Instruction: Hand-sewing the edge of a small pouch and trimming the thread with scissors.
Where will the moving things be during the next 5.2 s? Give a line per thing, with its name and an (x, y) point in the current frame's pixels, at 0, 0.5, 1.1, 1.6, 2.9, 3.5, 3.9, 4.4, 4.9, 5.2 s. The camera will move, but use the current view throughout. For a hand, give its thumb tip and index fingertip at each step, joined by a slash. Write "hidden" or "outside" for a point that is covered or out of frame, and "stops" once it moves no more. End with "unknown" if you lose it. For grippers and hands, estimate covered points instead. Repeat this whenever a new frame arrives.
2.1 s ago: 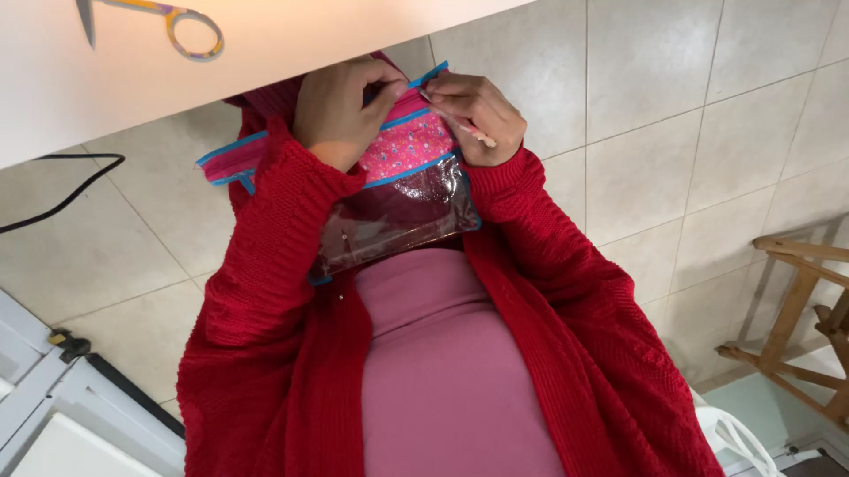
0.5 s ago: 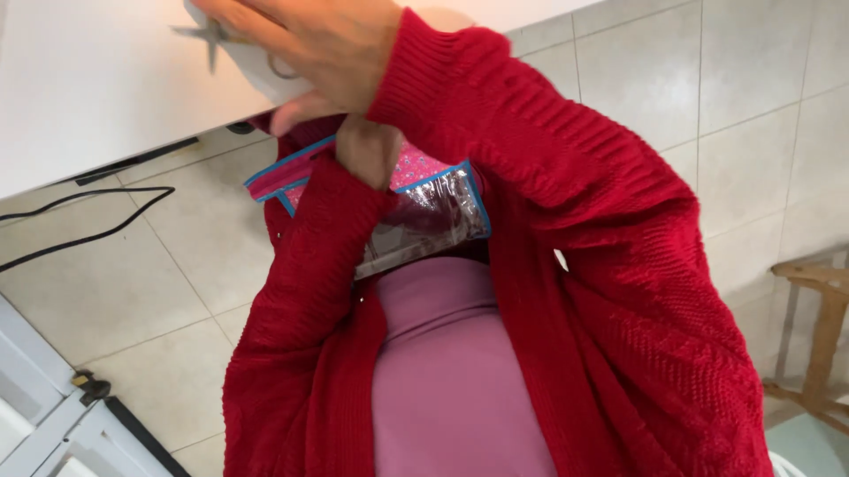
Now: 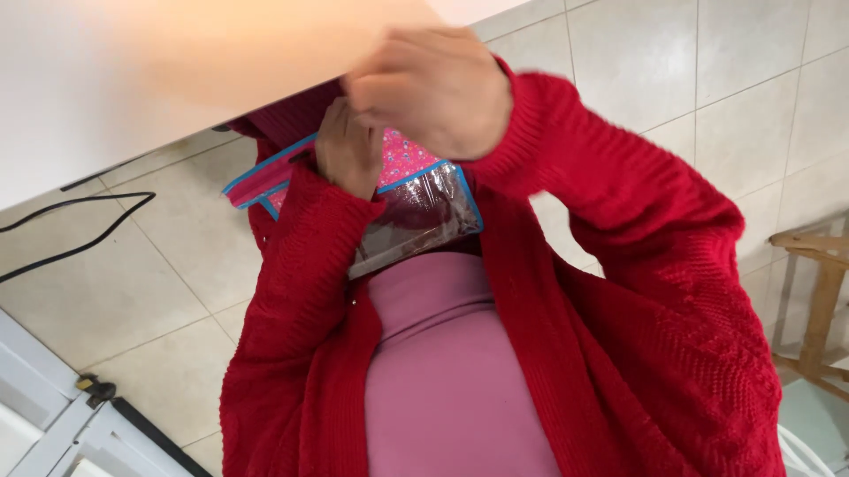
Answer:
small metal scissors: hidden (430, 148) (428, 146) (432, 155) (432, 156) (433, 156) (435, 159) (436, 157) (438, 164) (510, 174)
left hand: (367, 117)/(370, 103) (391, 89)/(388, 97) (409, 83)/(405, 95) (412, 88)/(411, 98) (411, 88)/(411, 102) (416, 92)/(411, 103) (416, 91)/(408, 107) (414, 90)/(409, 110) (414, 122)/(408, 115) (394, 146)/(393, 127)
right hand: (362, 96)/(356, 95) (435, 162)/(407, 125) (410, 146)/(423, 149) (416, 155)/(421, 158) (416, 160)/(422, 157) (416, 163)/(423, 164) (417, 163)/(423, 167) (416, 163)/(423, 165) (418, 180)/(425, 171) (461, 172)/(475, 159)

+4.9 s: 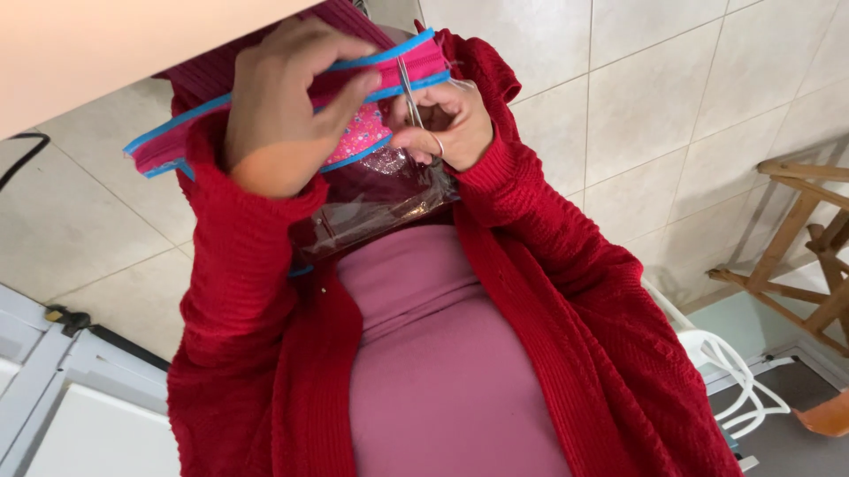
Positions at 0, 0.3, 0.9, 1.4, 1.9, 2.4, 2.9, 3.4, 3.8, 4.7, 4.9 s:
pink and clear zipper pouch with blue trim: (352, 159) (346, 166) (390, 254) (428, 286) (321, 278) (300, 270) (298, 262) (298, 252) (303, 244) (366, 225) (364, 215)
small metal scissors: (415, 114) (509, 153) (536, 203) (545, 237) (452, 269) (445, 246) (444, 240) (438, 220) (443, 221) (502, 191) (501, 181)
left hand: (379, 71)/(370, 58) (350, 110)/(348, 83) (432, 251)/(421, 244) (427, 292)/(434, 290) (424, 243)/(430, 238) (420, 233)/(425, 230) (420, 224)/(425, 226) (417, 221)/(423, 219) (417, 213)/(424, 212) unknown
right hand: (387, 147)/(397, 131) (443, 156)/(463, 137) (470, 210)/(484, 182) (473, 248)/(489, 219) (434, 319)/(410, 303) (447, 289)/(405, 273) (444, 279)/(407, 266) (424, 249)/(414, 251) (424, 248)/(420, 257) (443, 188)/(449, 174) (443, 180)/(449, 166)

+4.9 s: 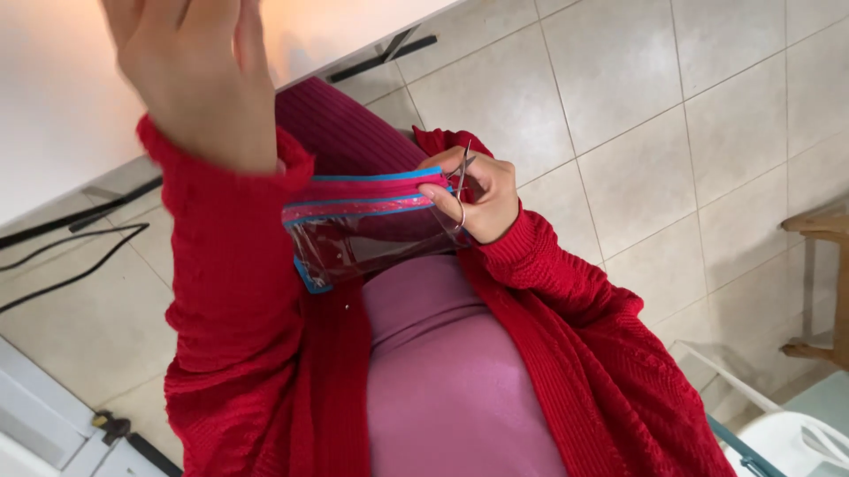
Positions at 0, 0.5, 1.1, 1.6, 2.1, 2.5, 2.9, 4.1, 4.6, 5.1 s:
pink and clear zipper pouch with blue trim: (361, 219) (356, 219) (391, 215) (365, 206) (367, 204) (366, 203) stops
small metal scissors: (460, 183) (457, 168) (485, 162) (443, 227) (445, 228) (443, 225) (443, 222) (441, 219) (442, 223) (437, 233)
left hand: (340, 224)/(348, 196) outside/(596, 469) (406, 180)/(404, 172) (407, 178)/(413, 178) (410, 180)/(413, 184) (410, 179)/(414, 186) (411, 180)/(416, 188) (409, 181)/(414, 189) (410, 183)/(414, 199) (405, 181)/(408, 196)
right hand: (416, 187)/(419, 177) (415, 181)/(424, 171) (434, 169)/(443, 141) (422, 262)/(412, 227) (431, 265)/(411, 234) (430, 263)/(410, 230) (423, 258)/(408, 219) (429, 254)/(412, 227) (430, 255)/(415, 231) (430, 269)/(408, 242)

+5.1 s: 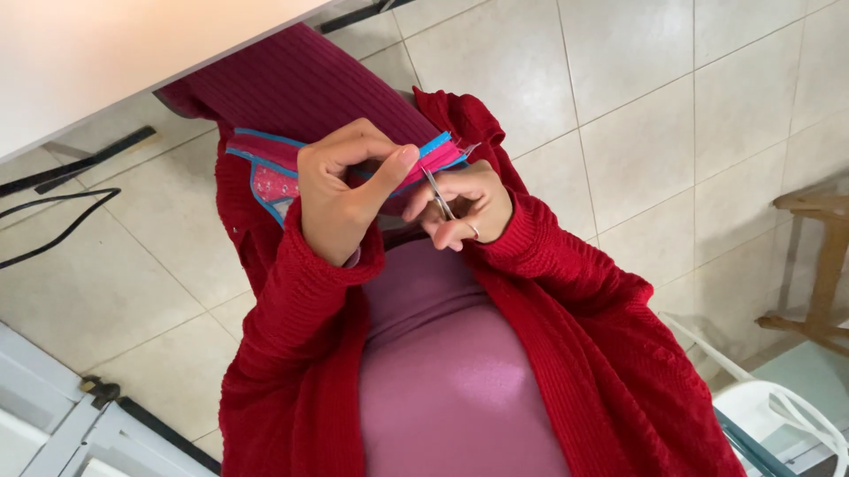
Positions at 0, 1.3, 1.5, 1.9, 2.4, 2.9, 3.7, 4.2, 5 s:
pink and clear zipper pouch with blue trim: (361, 174) (382, 186) (387, 187) (365, 177) (386, 175) (367, 154) (355, 171) (356, 176) (359, 177)
small metal scissors: (444, 208) (487, 187) (465, 179) (445, 174) (671, 63) hidden hidden hidden hidden
pale pink tweezers: hidden hidden hidden hidden hidden hidden (454, 46) (436, 142) (438, 152)
left hand: (413, 149)/(416, 167) (399, 134)/(399, 152) (404, 133)/(407, 151) (410, 135)/(412, 149) (395, 111)/(399, 127) (385, 93)/(370, 90) (363, 102)/(361, 93) (366, 115)/(373, 114) (373, 118)/(381, 123)
right hand: (435, 248)/(412, 217) (455, 227)/(447, 190) (432, 152)/(437, 136) (418, 153)/(422, 150) (632, 7)/(655, 9) outside (431, 63)/(426, 43) (405, 134)/(409, 132) (405, 134)/(404, 148)

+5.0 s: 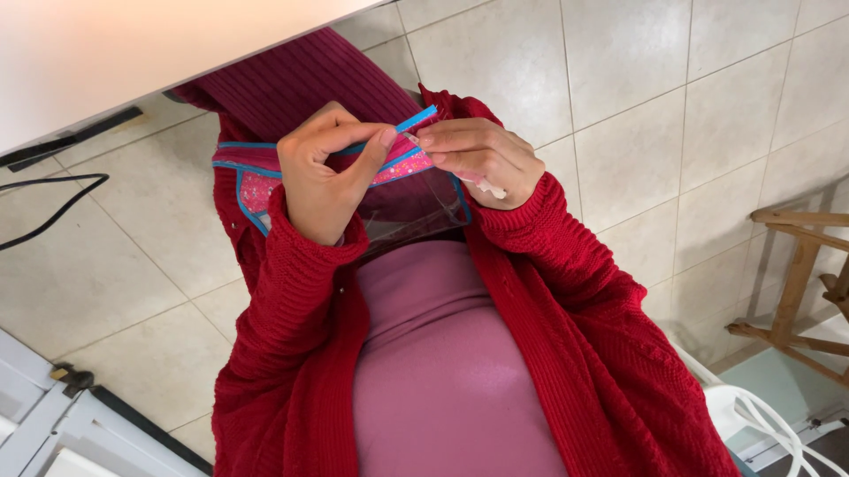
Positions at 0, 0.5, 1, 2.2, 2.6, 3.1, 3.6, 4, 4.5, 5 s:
pale pink tweezers: (458, 167) (456, 168) (460, 169) (473, 52) (455, 168) (451, 169) (459, 175) (457, 162) (451, 164) (466, 179)
right hand: (427, 148)/(422, 161) (423, 149)/(419, 161) (433, 150)/(425, 161) (465, 70)/(432, 72) (436, 157)/(420, 156) (436, 160)/(416, 156) (445, 164)/(417, 161) (448, 154)/(426, 153) (446, 158)/(420, 154) (454, 181)/(424, 176)

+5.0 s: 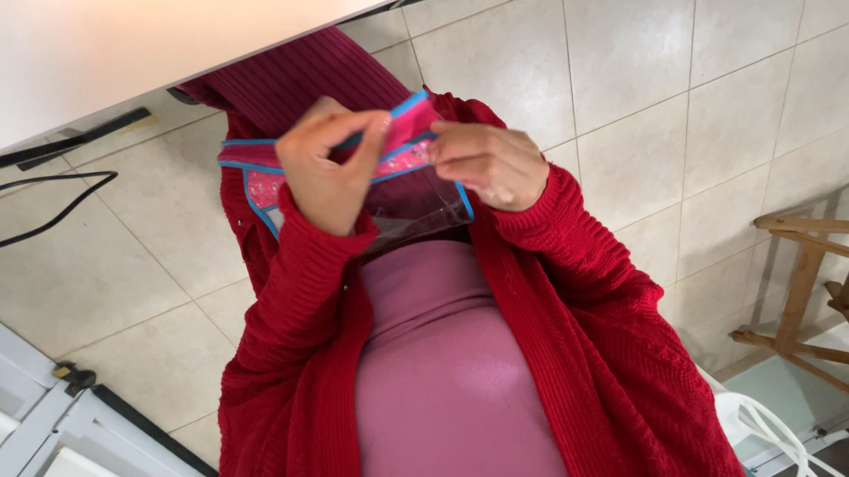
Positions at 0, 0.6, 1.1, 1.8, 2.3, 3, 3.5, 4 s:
pink and clear zipper pouch with blue trim: (374, 182) (375, 183) (383, 182) (390, 185) (398, 187) (370, 189) (358, 163) (362, 175)
pale pink tweezers: (471, 175) (457, 160) (466, 159) (469, 160) (497, 155) (494, 184) (419, 126) (430, 153)
left hand: (382, 115)/(389, 118) (387, 120)/(394, 125) (395, 121)/(404, 128) (400, 122)/(412, 128) (392, 178)/(403, 183) (406, 207)/(408, 209) (352, 99)/(353, 97) (364, 124)/(370, 122)
right hand: (459, 176)/(429, 171) (440, 149)/(427, 148) (451, 145)/(438, 150) (451, 148)/(447, 154) (479, 157)/(485, 150) (465, 188)/(472, 180) (393, 127)/(409, 117) (403, 145)/(411, 147)

